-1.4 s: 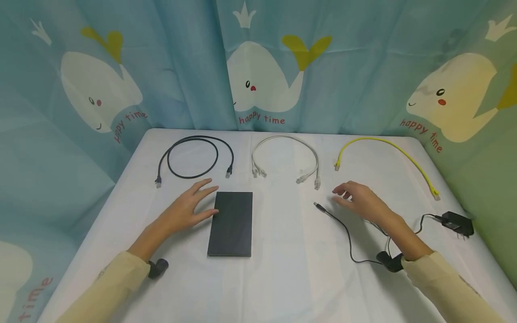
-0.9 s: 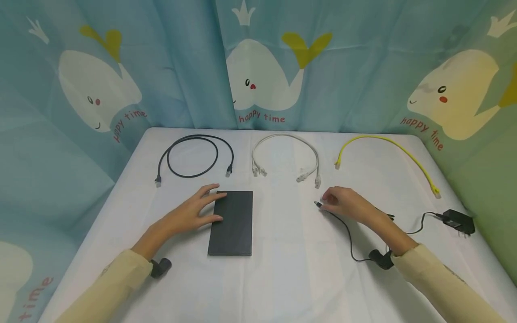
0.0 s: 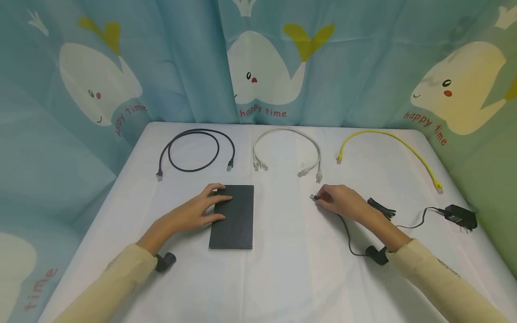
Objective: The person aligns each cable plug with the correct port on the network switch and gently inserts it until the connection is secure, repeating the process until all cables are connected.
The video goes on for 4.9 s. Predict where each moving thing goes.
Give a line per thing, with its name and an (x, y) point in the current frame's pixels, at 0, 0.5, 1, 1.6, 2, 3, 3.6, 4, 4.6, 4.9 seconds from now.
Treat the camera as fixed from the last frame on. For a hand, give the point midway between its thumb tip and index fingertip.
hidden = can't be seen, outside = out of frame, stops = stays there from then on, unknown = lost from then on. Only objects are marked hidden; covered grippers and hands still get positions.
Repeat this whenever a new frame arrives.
right hand: (319, 202) (310, 200) (299, 197) (287, 196) (282, 196) (273, 194) (269, 194) (266, 195) stops

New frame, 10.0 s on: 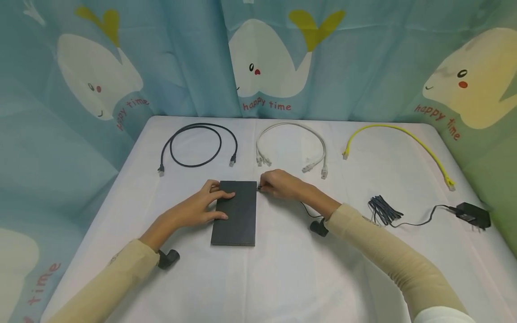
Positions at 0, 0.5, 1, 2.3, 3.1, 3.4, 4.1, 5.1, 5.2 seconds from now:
right hand: (261, 190) (260, 189) (260, 189) (268, 190) (276, 187) (278, 187) (283, 187) (290, 184) (291, 184)

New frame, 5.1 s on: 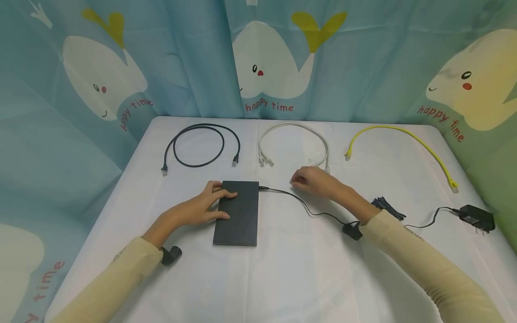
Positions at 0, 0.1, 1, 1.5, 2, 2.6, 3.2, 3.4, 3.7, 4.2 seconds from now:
right hand: (292, 185) (293, 185) (303, 181) (305, 182) (307, 184) (310, 182) (314, 180) (316, 180) (320, 179) (326, 180)

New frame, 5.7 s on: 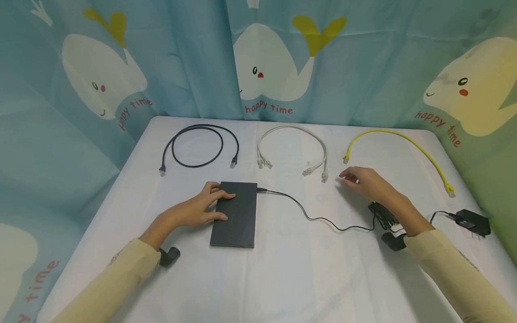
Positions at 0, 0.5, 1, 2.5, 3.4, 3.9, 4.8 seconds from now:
right hand: (343, 181) (347, 182) (349, 181) (365, 183) (379, 184) (385, 183) (399, 184)

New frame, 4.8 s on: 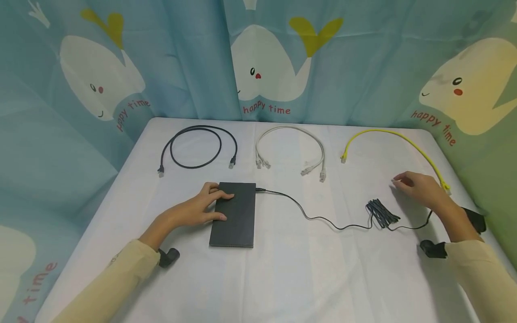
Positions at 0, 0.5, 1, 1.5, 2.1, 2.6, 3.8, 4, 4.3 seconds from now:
right hand: (396, 183) (401, 184) (407, 182) (417, 183) (430, 183) (445, 182) (444, 188) stops

